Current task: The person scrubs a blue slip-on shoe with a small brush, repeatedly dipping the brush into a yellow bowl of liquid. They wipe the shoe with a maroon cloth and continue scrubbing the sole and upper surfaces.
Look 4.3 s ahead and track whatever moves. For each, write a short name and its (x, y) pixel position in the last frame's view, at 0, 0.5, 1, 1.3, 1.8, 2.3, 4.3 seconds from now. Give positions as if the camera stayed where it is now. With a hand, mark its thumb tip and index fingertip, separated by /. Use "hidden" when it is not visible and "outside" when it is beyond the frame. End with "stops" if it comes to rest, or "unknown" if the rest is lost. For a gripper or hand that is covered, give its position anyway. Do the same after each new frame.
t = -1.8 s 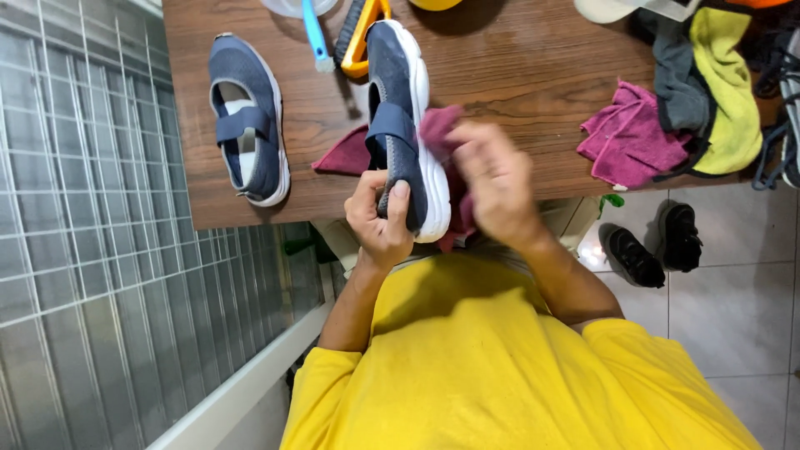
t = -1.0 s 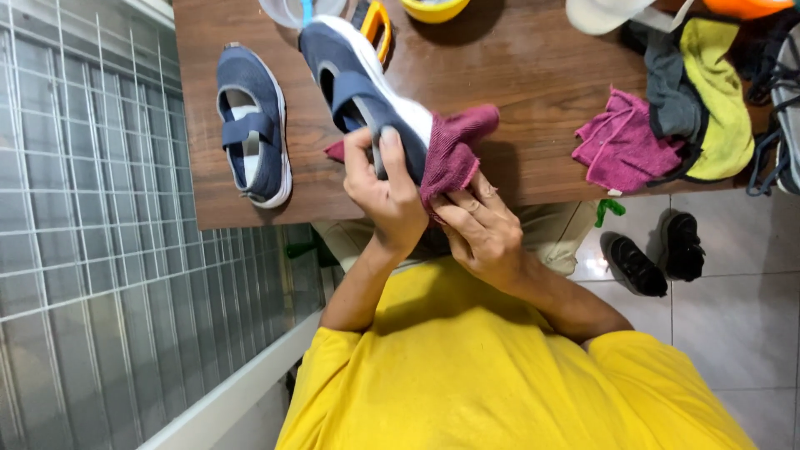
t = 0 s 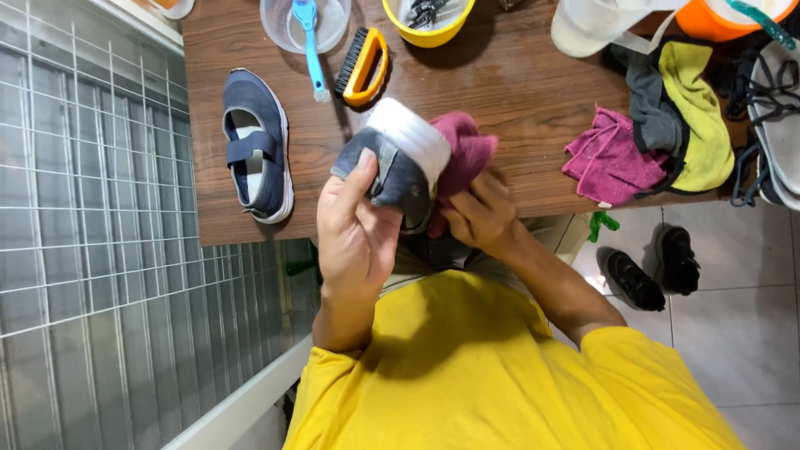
blue slip-on shoe with white sole: (394, 160) (372, 161) (345, 142) (322, 141) (205, 199) (326, 198) (382, 152)
maroon cloth: (462, 153) (448, 157) (462, 150) (474, 171) (443, 134) (437, 161) (453, 141)
left hand: (372, 151)/(386, 142) (341, 173)/(357, 161) (290, 153)/(310, 134) (235, 156)/(253, 125) (118, 282)/(114, 219) (268, 217)/(278, 181) (307, 150)/(324, 113)
right hand: (449, 210)/(439, 191) (436, 221)/(426, 196) (423, 215)/(409, 180) (442, 199)/(449, 170) (503, 86)/(470, 39) (529, 137)/(532, 115) outside

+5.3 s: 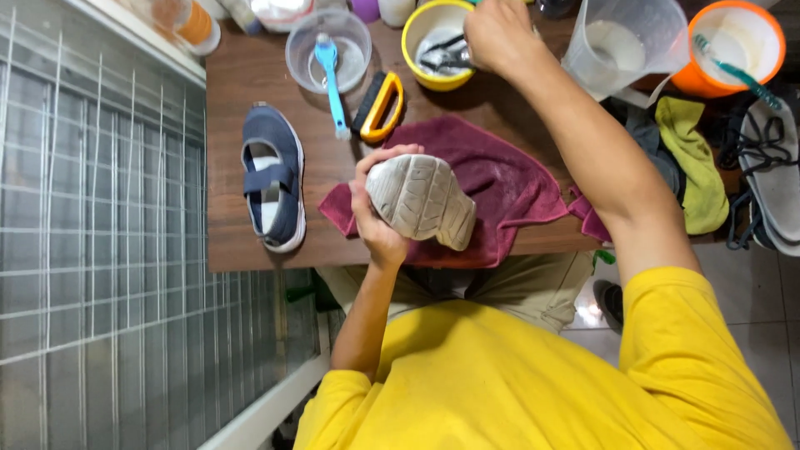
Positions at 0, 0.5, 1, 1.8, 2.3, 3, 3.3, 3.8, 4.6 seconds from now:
blue slip-on shoe with white sole: (420, 200) (426, 202) (428, 202) (440, 186) (481, 230) (495, 233) stops
small black-handled brush: hidden (514, 5) (483, 10) (519, 52) (569, 210) (602, 239) (615, 205) (608, 211) (612, 198)
left hand: (354, 186)/(393, 161) (369, 194)/(404, 163) (375, 191)/(407, 154) (399, 188)/(439, 151) (507, 256)/(500, 200) (552, 268)/(562, 216) (556, 270)/(561, 212) (559, 256)/(560, 214) (568, 259)/(565, 211)
right hand: (478, 44)/(477, 40) (492, 3)/outside (487, 24)/(483, 13) (520, 41)/(501, 49) (577, 173)/(569, 188) (591, 203)/(611, 221) (594, 194)/(622, 209) (581, 204)/(608, 217) (582, 193)/(617, 209)

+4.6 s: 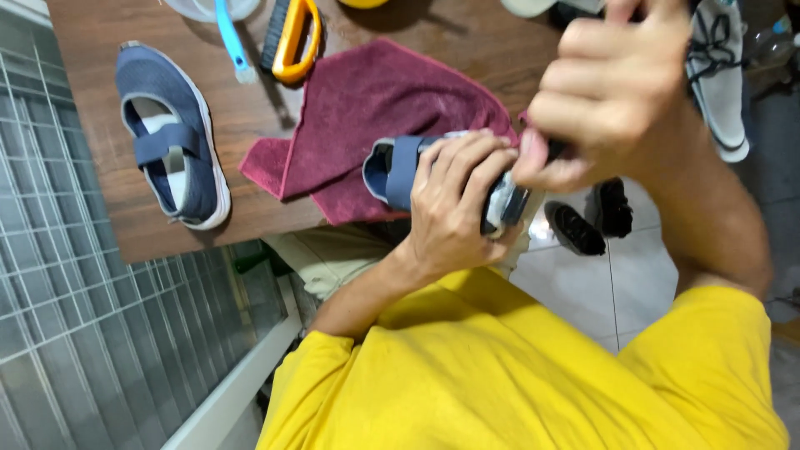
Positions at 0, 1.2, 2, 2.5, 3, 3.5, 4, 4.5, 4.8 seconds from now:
blue slip-on shoe with white sole: (444, 185) (442, 183) (445, 187) (445, 182) (438, 189) (433, 191) (432, 198) (426, 205) (416, 201)
small black-handled brush: (565, 138) (569, 168) (552, 148) (566, 121) (561, 136) (542, 174) (521, 184) (504, 159) (518, 111)
left hand: (520, 208)/(513, 154) (506, 193)/(507, 151) (503, 203)/(493, 154) (503, 209)/(487, 152) (490, 222)/(476, 153) (481, 219)/(471, 156) (483, 227)/(471, 167) (462, 221)/(456, 165) (460, 226)/(452, 172)
right hand: (531, 135)/(570, 150) (540, 143)/(576, 160) (543, 121)/(569, 138) (535, 135)/(567, 141) (539, 168)/(565, 166) (513, 175)/(540, 176) (506, 197)/(521, 181) (471, 170)/(533, 137) (505, 125)/(543, 100)

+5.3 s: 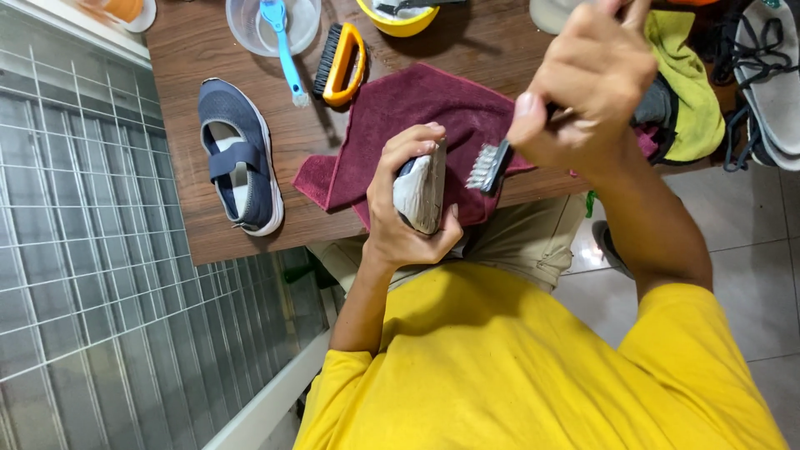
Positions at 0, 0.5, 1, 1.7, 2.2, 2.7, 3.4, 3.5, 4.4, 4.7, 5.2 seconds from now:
blue slip-on shoe with white sole: (420, 188) (442, 193) (447, 198) (452, 191) (457, 188) (457, 185) (465, 184) (462, 184) (457, 187) (455, 185) (462, 186)
small black-handled brush: (548, 115) (505, 168) (519, 184) (530, 188) (532, 164) (541, 137) (556, 125) (536, 187) (537, 175) (531, 146) (540, 112)
left hand: (452, 200)/(430, 146) (479, 217)/(468, 158) (482, 220)/(469, 159) (491, 209)/(483, 160) (488, 207)/(488, 158) (501, 208)/(486, 155) (498, 202)/(489, 146) (508, 207)/(489, 147) (505, 205)/(487, 147) (498, 205)/(489, 144) (497, 204)/(484, 149)
right hand: (527, 91)/(549, 109) (520, 175)/(554, 112) (535, 193)/(551, 70) (509, 221)/(540, 181) (512, 161)/(536, 174) (507, 112)/(566, 144) (501, 160)/(526, 143) (507, 204)/(541, 136) (514, 156)/(534, 168) (494, 149)/(530, 163) (492, 122)/(524, 137)

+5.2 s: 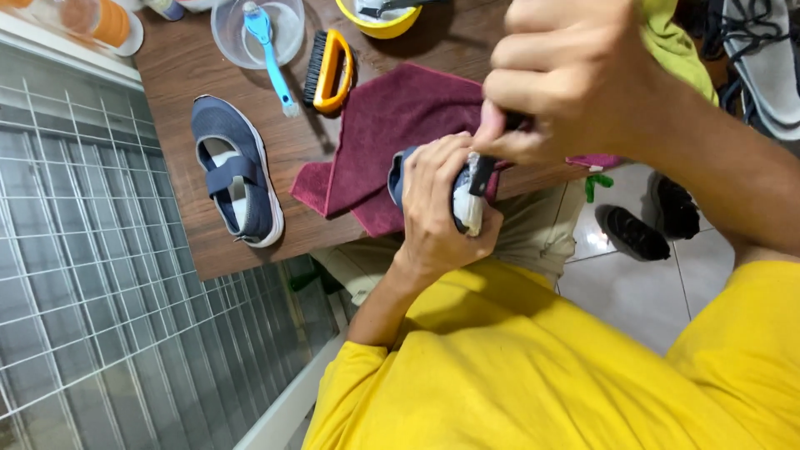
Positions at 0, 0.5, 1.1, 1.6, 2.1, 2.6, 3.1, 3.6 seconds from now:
blue slip-on shoe with white sole: (452, 191) (451, 196) (450, 196) (439, 190) (435, 193) (430, 195) (404, 181) (390, 186)
small black-handled brush: (520, 115) (516, 135) (498, 133) (499, 107) (506, 101) (493, 115) (469, 112) (458, 135)
left hand: (490, 206)/(471, 153) (479, 199)/(467, 155) (483, 206)/(460, 159) (472, 196)/(452, 149) (457, 202)/(441, 152) (454, 193)/(435, 148) (436, 190)/(412, 134) (419, 185)/(397, 135)
right hand: (473, 129)/(506, 141) (481, 112)/(512, 132) (462, 130)/(501, 143) (465, 118)/(495, 138) (461, 118)/(498, 121) (458, 104)/(499, 114) (438, 91)/(484, 100) (448, 79)/(476, 92)

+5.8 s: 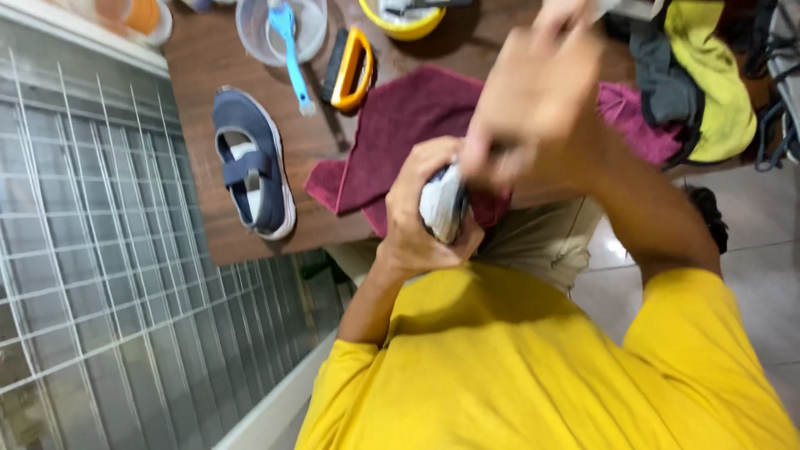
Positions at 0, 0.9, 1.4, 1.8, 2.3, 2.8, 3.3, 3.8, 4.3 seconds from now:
blue slip-on shoe with white sole: (441, 202) (445, 213) (442, 209) (430, 218) (428, 209) (427, 199) (430, 196) (432, 193) (423, 198)
small black-handled brush: (506, 135) (509, 157) (513, 136) (484, 183) (484, 168) (486, 164) (491, 156) (503, 113) (493, 122)
left hand: (478, 225)/(459, 159) (484, 238)/(464, 165) (480, 226)/(461, 166) (470, 235)/(451, 166) (470, 228)/(451, 162) (459, 209)/(442, 150) (473, 219)/(444, 149) (462, 206)/(444, 146) (454, 212)/(434, 151)
right hand: (484, 166)/(483, 99) (473, 162)/(507, 176) (476, 186)/(503, 157) (467, 169)/(503, 177) (465, 157)/(491, 169) (462, 150)/(486, 163) (463, 203)/(482, 173) (561, 140)/(514, 67) (469, 129)/(495, 149)

